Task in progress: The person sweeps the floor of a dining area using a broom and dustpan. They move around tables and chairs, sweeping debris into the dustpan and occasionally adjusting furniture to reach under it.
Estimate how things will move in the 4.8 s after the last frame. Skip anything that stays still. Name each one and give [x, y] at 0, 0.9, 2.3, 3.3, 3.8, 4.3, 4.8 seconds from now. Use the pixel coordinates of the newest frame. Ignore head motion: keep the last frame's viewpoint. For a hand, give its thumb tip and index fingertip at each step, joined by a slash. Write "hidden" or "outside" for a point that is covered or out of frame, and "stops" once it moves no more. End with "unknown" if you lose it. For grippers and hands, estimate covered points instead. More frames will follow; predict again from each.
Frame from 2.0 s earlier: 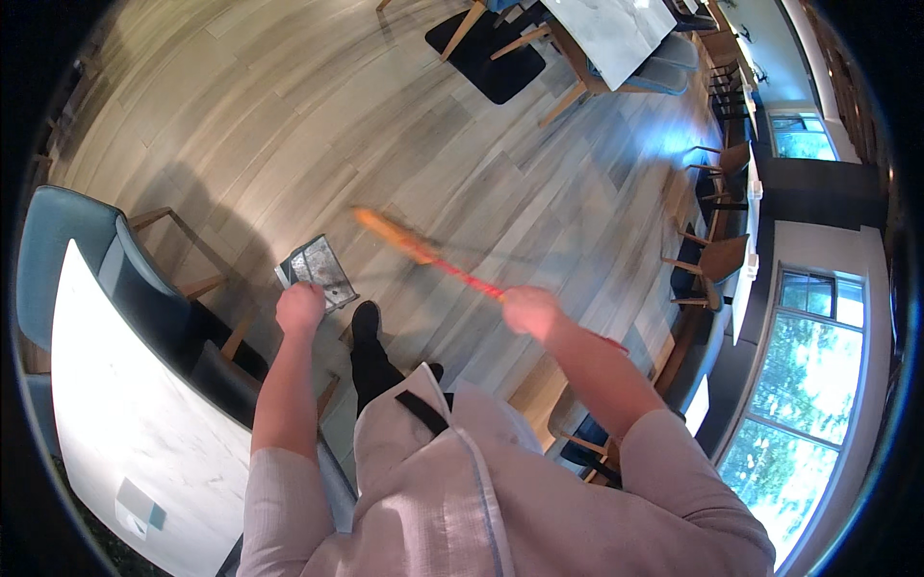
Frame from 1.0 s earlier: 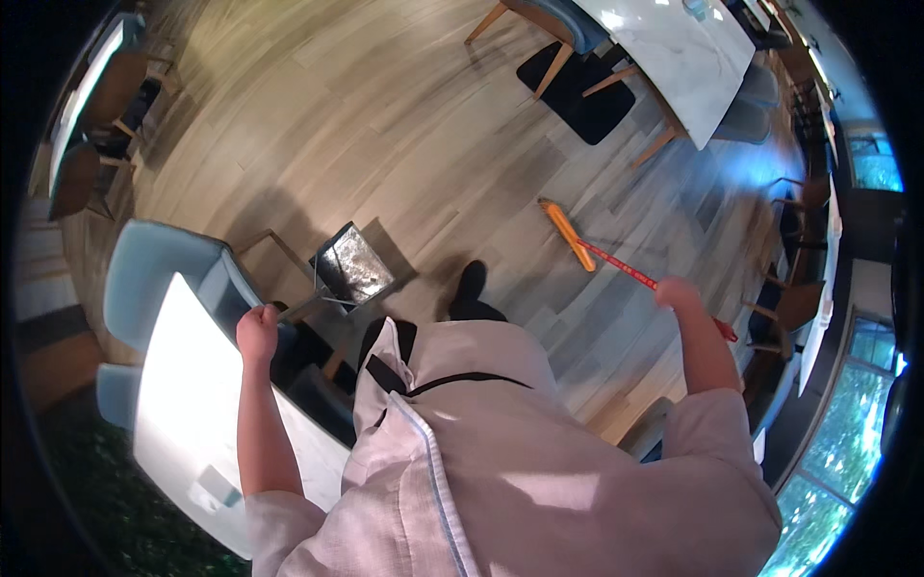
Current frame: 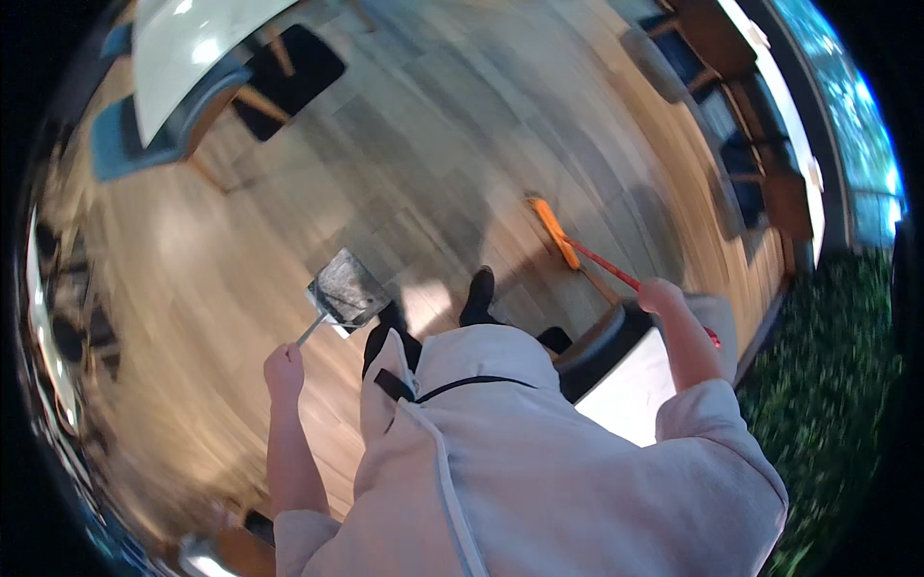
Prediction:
orange broom with red handle: [592, 257] [451, 261] [640, 50] outside [660, 6] [700, 106] [686, 145]
left hand: [294, 345]/[295, 358] [292, 300]/[289, 306] outside outside outside [684, 24]/[680, 23] [739, 139]/[735, 138]
right hand: [643, 297]/[642, 296] [531, 379]/[536, 379] [683, 83]/[686, 88] outside outside [669, 60]/[663, 53] [685, 104]/[677, 106]

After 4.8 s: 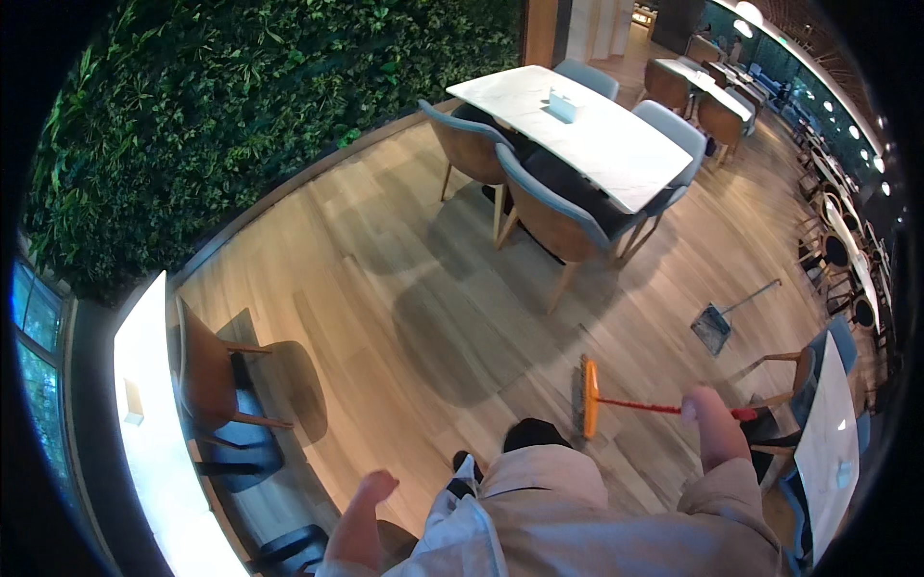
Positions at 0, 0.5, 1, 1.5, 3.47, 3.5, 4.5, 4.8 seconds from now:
orange broom with red handle: [638, 407] [633, 350] [591, 324] [502, 318] [694, 285] [697, 285] [681, 277] [618, 268]
blue and brown chair: [471, 150] [471, 150] [471, 150] [468, 143] [312, 303] stops
blue and brown chair: [557, 219] [557, 219] [557, 219] [557, 219] [571, 216] [572, 220] [603, 412] [574, 383]
left hand: [395, 482]/[389, 485] [412, 340]/[409, 347] [432, 179]/[431, 176] [439, 135]/[444, 134] [546, 266]/[550, 262] [548, 276]/[552, 271] [636, 469]/[621, 471] [623, 462]/[609, 468]
right hand: [689, 423]/[690, 420] [669, 343]/[679, 343] [622, 340]/[629, 345] [484, 360]/[488, 370] [745, 315]/[746, 319] [746, 313]/[746, 317] [737, 285]/[738, 288] [686, 298]/[689, 303]

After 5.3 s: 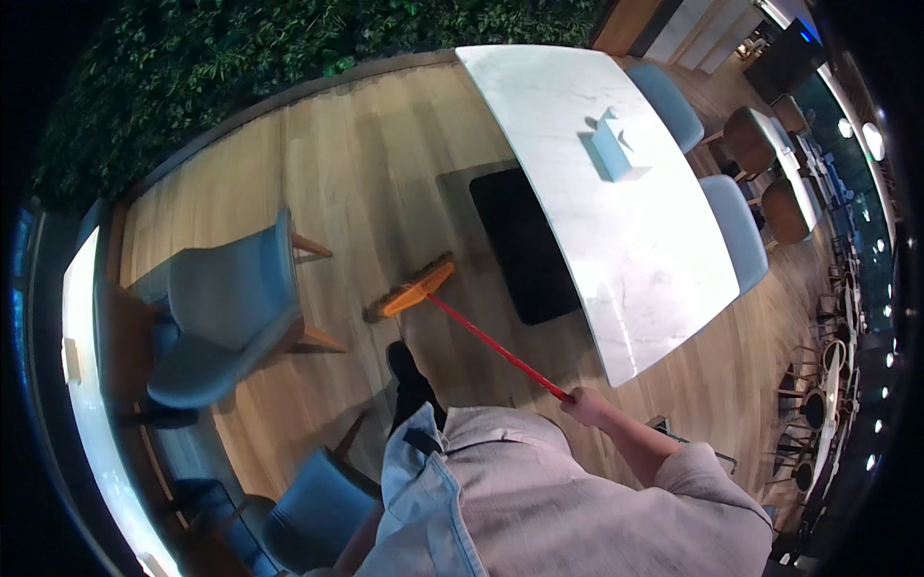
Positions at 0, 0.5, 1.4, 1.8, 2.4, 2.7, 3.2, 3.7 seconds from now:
orange broom with red handle: [484, 338] [452, 179] [331, 55] [309, 57] [438, 35] [431, 76] [447, 125] [429, 109]
left hand: [388, 490]/[382, 483] [312, 276]/[310, 273] [299, 125]/[298, 131] [280, 110]/[279, 118] [292, 79]/[292, 83] [300, 81]/[299, 85] [327, 76]/[328, 79] [319, 54]/[319, 57]
right hand: [563, 405]/[571, 406] [482, 246]/[490, 256] [361, 67]/[366, 71] [335, 60]/[336, 64] [449, 50]/[454, 58] [425, 105]/[426, 114] [415, 149]/[407, 170] [376, 125]/[361, 138]

